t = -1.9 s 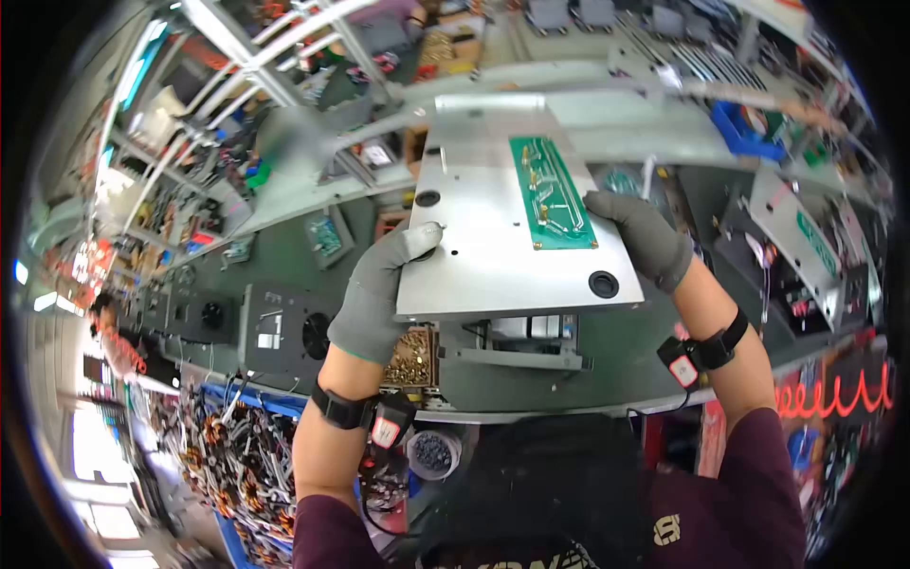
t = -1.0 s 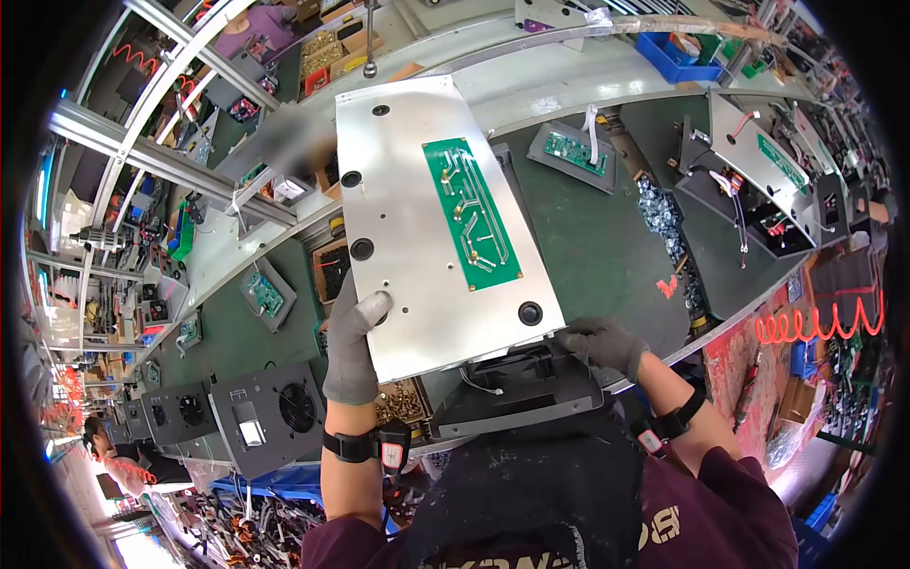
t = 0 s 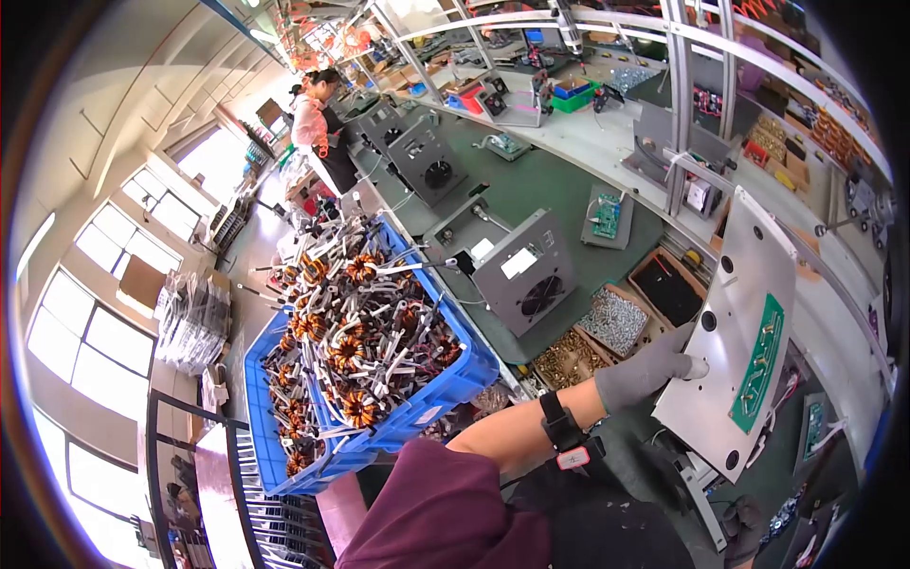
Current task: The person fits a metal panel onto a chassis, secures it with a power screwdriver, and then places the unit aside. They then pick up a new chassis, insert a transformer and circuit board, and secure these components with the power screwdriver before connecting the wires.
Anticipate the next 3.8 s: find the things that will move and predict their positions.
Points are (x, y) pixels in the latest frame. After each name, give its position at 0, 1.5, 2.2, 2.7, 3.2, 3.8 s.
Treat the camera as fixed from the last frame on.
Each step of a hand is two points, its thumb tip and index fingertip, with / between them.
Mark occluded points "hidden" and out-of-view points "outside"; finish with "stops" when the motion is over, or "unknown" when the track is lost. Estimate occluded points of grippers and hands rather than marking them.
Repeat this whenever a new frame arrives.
silver metal panel with green circuit board: (739, 341) (745, 357) (737, 358) (737, 373) (753, 392) (751, 423)
dark grey metal chassis: (704, 491) (679, 477) stops
left hand: (707, 370)/(723, 333) (730, 386)/(735, 355) (717, 382)/(722, 355) (721, 398)/(726, 372) (739, 421)/(744, 389) (730, 444)/(743, 418)
right hand: (748, 508)/(737, 509) (740, 482)/(736, 467) (759, 470)/(755, 450) (760, 465)/(768, 444) (750, 492)/(748, 488) (730, 542)/(733, 540)

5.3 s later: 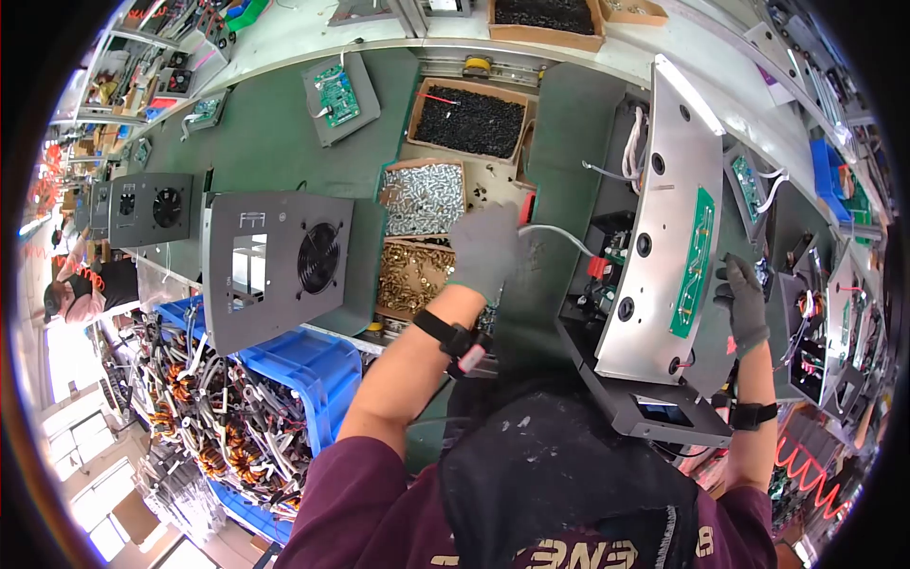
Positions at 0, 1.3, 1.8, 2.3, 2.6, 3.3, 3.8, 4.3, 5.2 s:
silver metal panel with green circuit board: (674, 235) (674, 235) (674, 235) (674, 235) (674, 235) (674, 235) (669, 237) (670, 243) (684, 263)
dark grey metal chassis: (611, 334) (611, 334) (611, 334) (611, 334) (611, 334) (611, 334) (619, 406) (630, 422) (647, 394)
slim red and silver pneumatic screwdriver: hidden (720, 458) (707, 461) (723, 496) (581, 478) (673, 483) (748, 279) (751, 270) (718, 498)
left hand: (511, 232)/(505, 225) (407, 264)/(404, 271) (410, 289)/(419, 283) (478, 292)/(486, 279) (581, 328)/(589, 334) (677, 323)/(678, 316) (623, 319)/(593, 315) (614, 336)/(585, 320) (624, 340)/(612, 317)
right hand: (732, 264)/(723, 259) (700, 470)/(706, 460) (701, 468)/(703, 459) (705, 529)/(706, 481) (545, 535)/(580, 460) (646, 552)/(652, 471) (758, 266)/(738, 271) (749, 276)/(734, 268) (700, 519)/(706, 477)

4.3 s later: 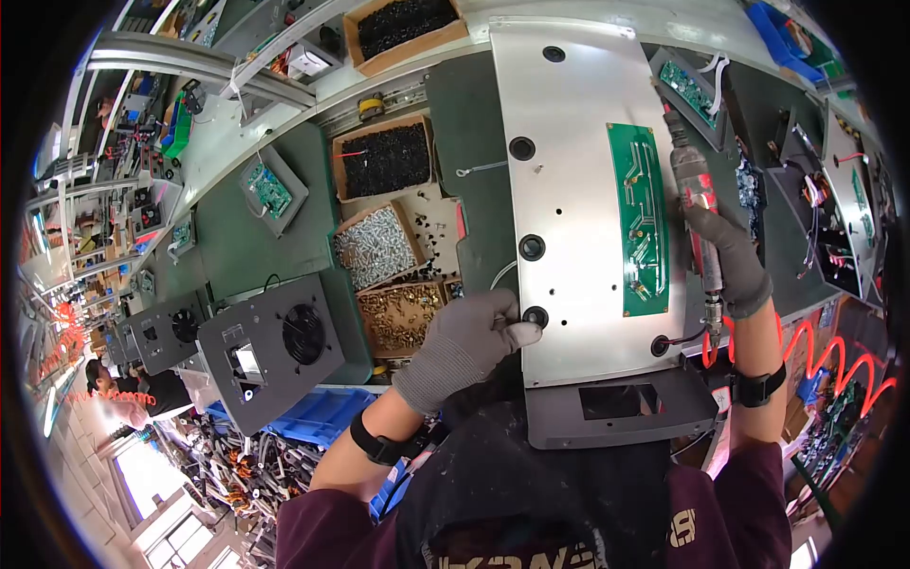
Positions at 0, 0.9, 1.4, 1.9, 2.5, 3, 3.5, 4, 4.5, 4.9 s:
silver metal panel with green circuit board: (590, 206) (621, 219) (644, 167) (658, 180) (658, 185) (658, 185) (658, 185) (658, 185) (646, 149) (653, 156)
dark grey metal chassis: (614, 405) (635, 376) (657, 313) (673, 330) (679, 370) (679, 370) (679, 370) (679, 370) (657, 344) (668, 356)
slim red and silver pneumatic screwdriver: (695, 199) (737, 469) (582, 448) (584, 441) (576, 457) (575, 464) (593, 470) (686, 438) stops
left hand: (540, 336)/(510, 327) (569, 329)/(551, 309) (562, 274)/(561, 273) (565, 286)/(568, 284) (562, 354)/(570, 347) (586, 377)/(581, 382) (617, 388)/(615, 394) (579, 371)/(568, 349) (685, 334)/(715, 313) (706, 332)/(724, 322)
right hand: (691, 210)/(676, 204) (713, 499)/(723, 443) (557, 477)/(571, 451) (560, 468)/(584, 442) (550, 486)/(577, 453) (550, 494)/(575, 461) (573, 498)/(587, 466) (670, 464)/(673, 440) (665, 471)/(672, 442) (668, 465)/(677, 433)

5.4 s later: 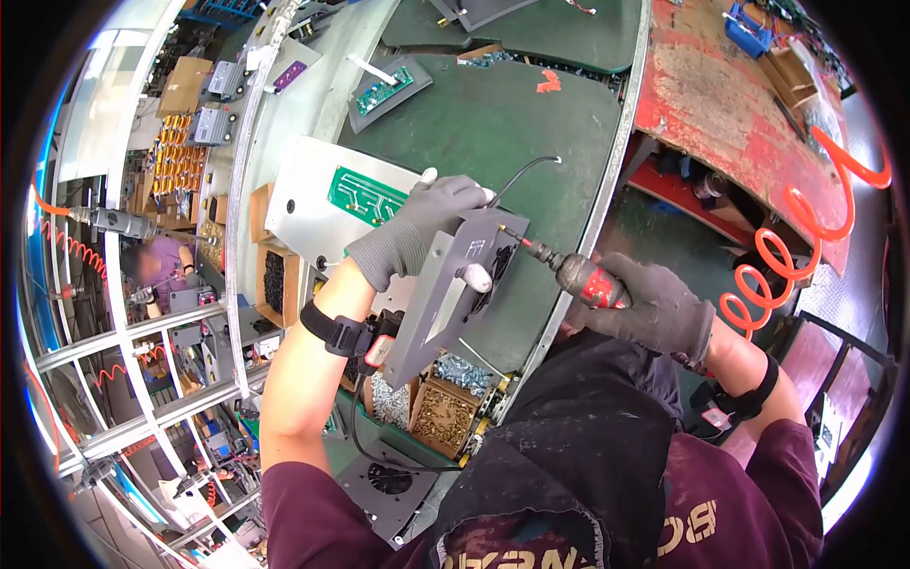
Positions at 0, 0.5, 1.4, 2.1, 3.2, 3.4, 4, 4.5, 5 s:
silver metal panel with green circuit board: (348, 216) (370, 222) stops
slim red and silver pneumatic screwdriver: (590, 282) (642, 251) (718, 133) hidden hidden hidden hidden hidden hidden
red pneumatic impact screwdriver: hidden hidden hidden (595, 5) (187, 265) (193, 269) (237, 273) (251, 273) (201, 326)
left hand: (473, 237)/(488, 205) (408, 237)/(393, 181) (423, 357)/(424, 356) (412, 330)/(412, 322) (275, 266)/(309, 267) (276, 269)/(308, 266) (337, 331)/(342, 314) (337, 322)/(350, 311) (317, 305)/(328, 292)
right hand: (594, 321)/(604, 283) (643, 274)/(638, 246) (707, 123)/(714, 102) outside (182, 270)/(169, 247) (193, 277)/(180, 251) (246, 291)/(234, 268) (275, 291)/(250, 286) (203, 333)/(187, 311)

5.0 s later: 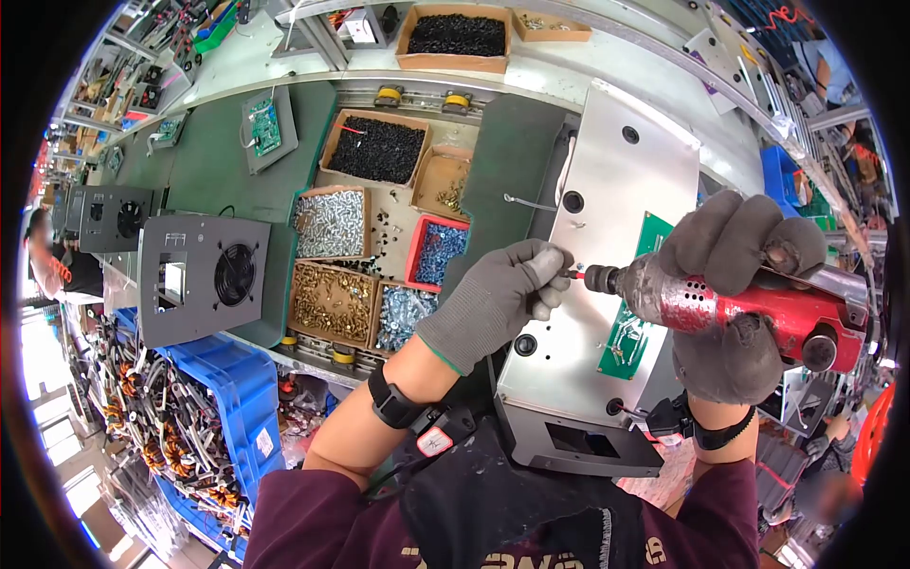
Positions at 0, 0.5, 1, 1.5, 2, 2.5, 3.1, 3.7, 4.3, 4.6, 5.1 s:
red pneumatic impact screwdriver: (739, 304) (742, 320) (701, 359) (649, 359) (625, 380) (610, 396) (736, 326) (746, 339) (760, 363) (752, 372) (734, 399)
left hand: (548, 248)/(565, 262) (558, 232)/(574, 277) (509, 242)/(529, 301) (457, 268)/(484, 312) (459, 277)/(484, 314) (457, 285)/(478, 312) (487, 294)/(509, 283) (599, 332)/(601, 308) (606, 347)/(591, 315) (608, 354)/(588, 317) (606, 355)/(585, 319)
right hand: (738, 349)/(769, 250) (725, 373)/(770, 272) (652, 385)/(696, 310) (587, 361)/(606, 326) (575, 397)/(586, 358) (558, 418)/(563, 379) (719, 344)/(745, 276) (745, 358)/(766, 279) (768, 397)/(795, 304) (743, 427)/(781, 320) (711, 462)/(757, 357)

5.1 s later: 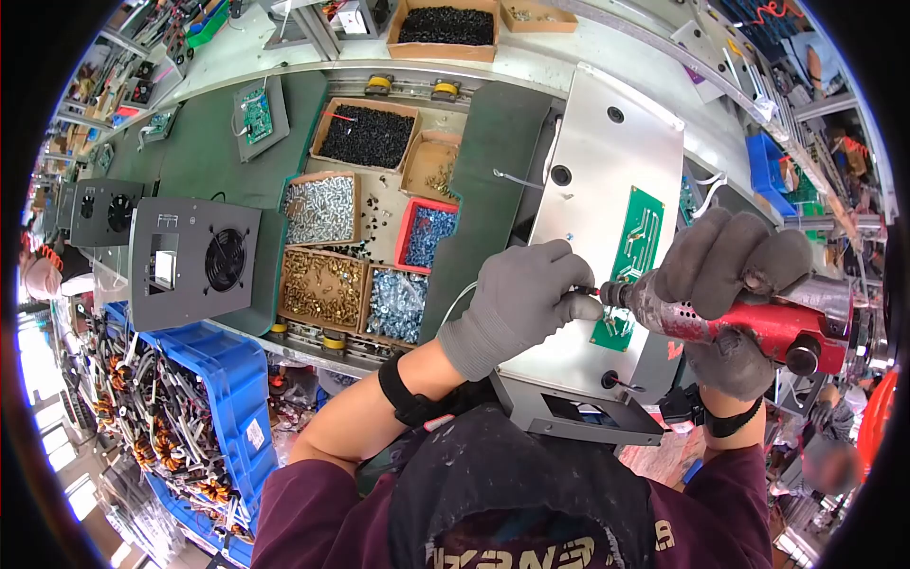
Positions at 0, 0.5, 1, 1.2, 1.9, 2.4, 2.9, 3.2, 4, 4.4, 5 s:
silver metal panel with green circuit board: (600, 242) (600, 242) (600, 242) (600, 242) (600, 242) (600, 242) (600, 242) (600, 242) (600, 242) (615, 255) (627, 292)
dark grey metal chassis: (576, 413) (576, 413) (576, 413) (576, 413) (576, 413) (576, 413) (576, 413) (576, 413) (576, 413) (587, 410) (616, 413)
red pneumatic impact screwdriver: (737, 319) (734, 325) (736, 333) (718, 336) (616, 373) (638, 353) (715, 238) (677, 200) (674, 230) (814, 351) (659, 449)
left hand: (600, 317)/(577, 282) (579, 294)/(580, 273) (578, 292)/(593, 267) (563, 296)/(572, 257) (449, 302)/(445, 282) (439, 290)/(446, 271) (437, 235)/(429, 215) (438, 241)/(425, 217) (483, 288)/(477, 268) (525, 357)/(523, 326) (545, 412)/(560, 380)
right hand: (724, 385)/(752, 280) (713, 374)/(756, 294) (707, 391)/(758, 303) (689, 384)/(732, 297) (559, 393)/(577, 359) (588, 390)/(596, 343) (705, 266)/(727, 208) (668, 205)/(682, 167) (619, 220)/(649, 182) (784, 343)/(807, 316) (653, 443)/(667, 442)

